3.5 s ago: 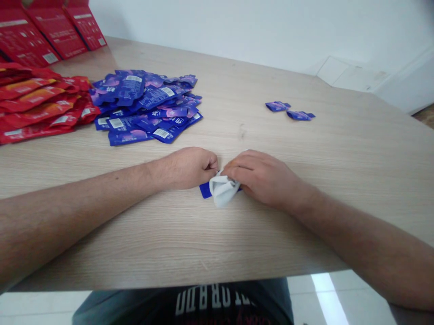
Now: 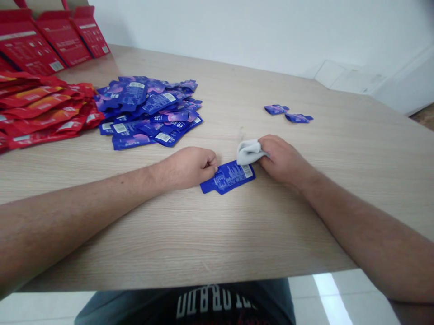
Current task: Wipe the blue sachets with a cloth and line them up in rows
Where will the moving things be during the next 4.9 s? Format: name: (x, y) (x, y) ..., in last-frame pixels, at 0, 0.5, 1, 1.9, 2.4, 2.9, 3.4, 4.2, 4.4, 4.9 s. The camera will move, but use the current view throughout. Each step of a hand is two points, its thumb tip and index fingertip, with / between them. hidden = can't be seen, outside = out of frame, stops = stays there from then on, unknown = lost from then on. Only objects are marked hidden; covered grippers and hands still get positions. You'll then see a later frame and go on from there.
white cloth: (250, 152) (264, 135) (256, 150) (242, 165) (227, 180) (222, 197) (234, 170) (227, 180) (215, 203) (216, 197)
blue sachet: (229, 177) (231, 171) (229, 175) (220, 178) (219, 180) (219, 179) (221, 186) (222, 176) (226, 167) (227, 164)
left hand: (213, 168)/(212, 173) (219, 185)/(211, 186) (219, 188)/(212, 166) (208, 176)/(204, 181) (210, 176)/(208, 180) (210, 177)/(209, 180) (211, 177)/(210, 182) stops
right hand: (260, 156)/(251, 153) (266, 143)/(261, 136) (262, 156)/(254, 152) (259, 168)/(248, 164) (237, 176)/(227, 176) (236, 181)/(223, 181) (250, 169)/(238, 168) (235, 179)/(227, 177) (229, 190)/(220, 188) (226, 192)/(218, 189)

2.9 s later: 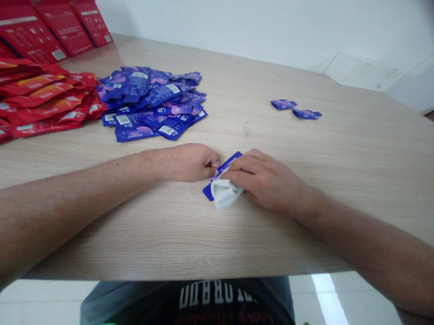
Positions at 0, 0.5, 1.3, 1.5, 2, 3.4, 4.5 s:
white cloth: (225, 193) (238, 166) (231, 176) (219, 199) (219, 192) (222, 197) (222, 196)
blue sachet: (222, 174) (225, 182) (226, 172) (230, 163) (231, 160) (225, 166) (229, 163)
right hand: (240, 177)/(227, 176) (255, 166)/(243, 164) (239, 175)/(231, 173) (233, 186)/(224, 184) (230, 187)/(221, 184) (237, 175)/(225, 175) (230, 189)/(222, 188)

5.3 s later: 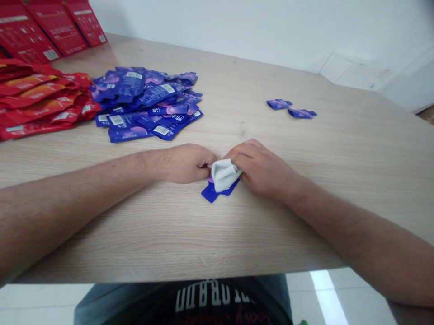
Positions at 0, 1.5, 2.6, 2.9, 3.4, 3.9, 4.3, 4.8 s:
white cloth: (225, 175) (229, 165) (217, 192) (219, 207) (228, 176) (244, 154) (250, 147) (249, 150)
blue sachet: (221, 185) (223, 180) (229, 160) (226, 167) (222, 176) (227, 175) (146, 87) (146, 86)
left hand: (209, 172)/(208, 176) (209, 173)/(208, 178) (212, 172)/(210, 176) (211, 172)/(210, 177) (212, 173)/(210, 178) (210, 172)/(207, 177) (142, 85)/(141, 91) (156, 102)/(148, 108)
right hand: (237, 167)/(227, 167) (240, 167)/(232, 167) (225, 188)/(218, 187) (226, 196)/(220, 197) (245, 171)/(234, 171) (255, 159)/(248, 156) (261, 152)/(256, 150) (258, 153)/(253, 151)

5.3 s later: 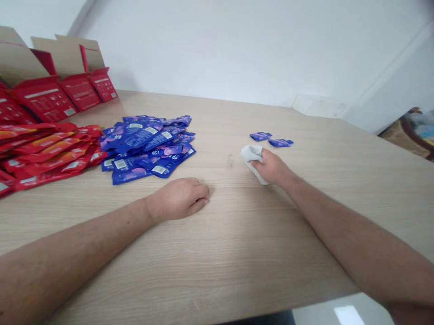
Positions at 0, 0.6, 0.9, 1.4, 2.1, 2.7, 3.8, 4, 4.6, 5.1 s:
white cloth: (253, 160) (247, 161) (244, 162) (252, 236) (247, 199) (216, 219) (214, 221) (229, 201) (224, 198) (220, 209)
blue sachet: (260, 136) (247, 145) (239, 149) (227, 204) (221, 201) (213, 205) (216, 198) (219, 205) (219, 209) (215, 212)
left hand: (206, 201)/(204, 204) (208, 198)/(203, 198) (208, 196)/(205, 195) (220, 210)/(227, 186) (211, 195)/(207, 200) (210, 198)/(208, 203) stops

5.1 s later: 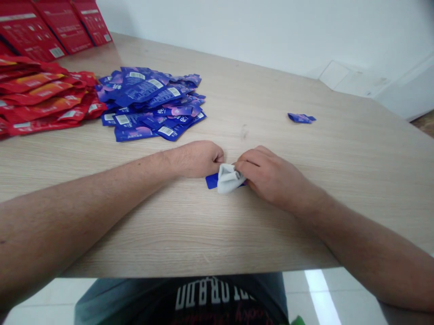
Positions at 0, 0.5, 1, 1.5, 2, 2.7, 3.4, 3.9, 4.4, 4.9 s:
white cloth: (229, 178) (233, 178) (230, 190) (218, 195) (222, 191) (231, 176) (241, 181) (241, 171) (219, 203) (237, 174)
blue sachet: (224, 181) (225, 181) (223, 181) (226, 173) (228, 170) (229, 185) (230, 174) (231, 174) (232, 165) (231, 173)
right hand: (248, 170)/(241, 170) (245, 175)/(234, 173) (243, 181)/(233, 179) (235, 185)/(227, 183) (234, 185)/(225, 184) (246, 174)/(240, 172) (258, 176)/(255, 174) (252, 177)/(247, 174) (235, 187)/(227, 186) (246, 174)/(236, 173)

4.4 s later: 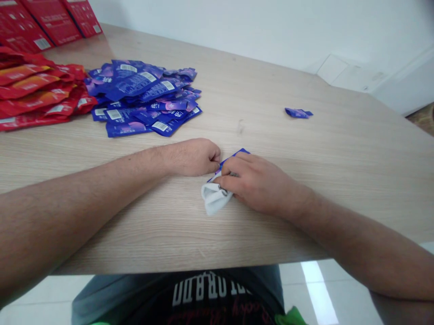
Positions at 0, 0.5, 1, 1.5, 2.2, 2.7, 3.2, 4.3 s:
white cloth: (216, 198) (234, 169) (229, 163) (241, 159) (242, 152) (265, 125) (261, 128) (231, 162)
blue sachet: (229, 161) (228, 168) (227, 174) (231, 174) (231, 169) (228, 137) (231, 157) (227, 174)
left hand: (217, 166)/(214, 170) (218, 166)/(213, 170) (218, 166)/(214, 170) (216, 166)/(212, 170) (217, 167)/(212, 170) (215, 143)/(210, 148) (226, 170)/(215, 151) (214, 162)/(212, 166)
right hand: (232, 182)/(224, 181) (243, 170)/(233, 168) (245, 159)/(237, 159) (252, 163)/(246, 161) (253, 155)/(248, 153) (270, 132)/(265, 131) (266, 135)/(261, 132) (246, 162)/(240, 162)

